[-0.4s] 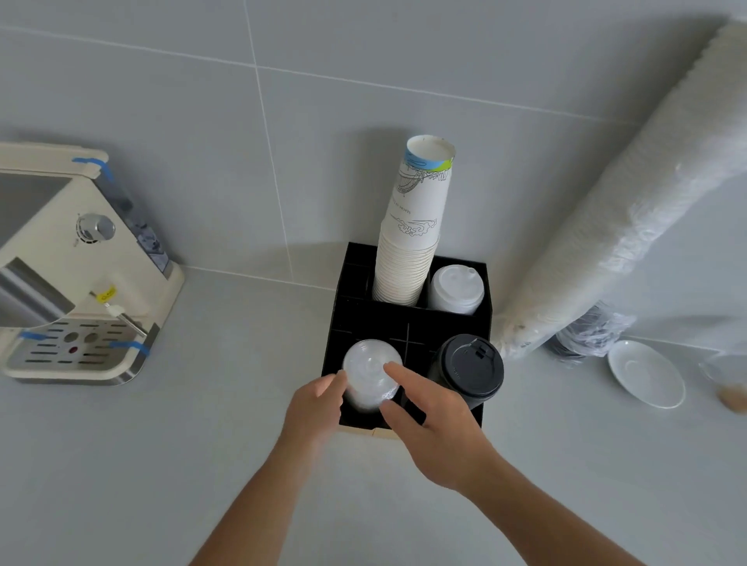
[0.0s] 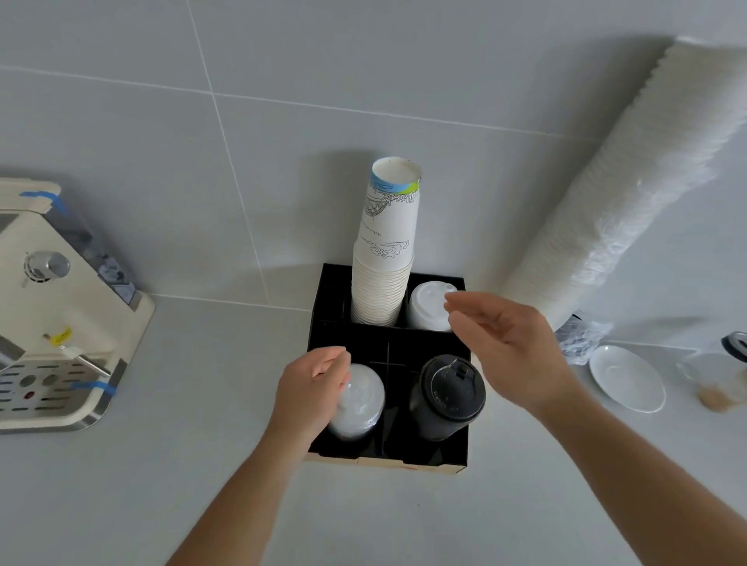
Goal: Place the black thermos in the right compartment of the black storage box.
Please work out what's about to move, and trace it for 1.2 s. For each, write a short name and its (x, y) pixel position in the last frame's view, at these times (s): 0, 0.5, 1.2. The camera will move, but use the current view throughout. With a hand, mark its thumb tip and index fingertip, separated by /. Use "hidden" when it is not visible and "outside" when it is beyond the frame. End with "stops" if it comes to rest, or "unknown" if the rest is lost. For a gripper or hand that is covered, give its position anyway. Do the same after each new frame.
left hand: (347, 356)/(356, 357) (429, 323)/(423, 335) (438, 313)/(432, 329)
right hand: (452, 318)/(442, 298) (441, 319)/(450, 276) (429, 317)/(447, 280)

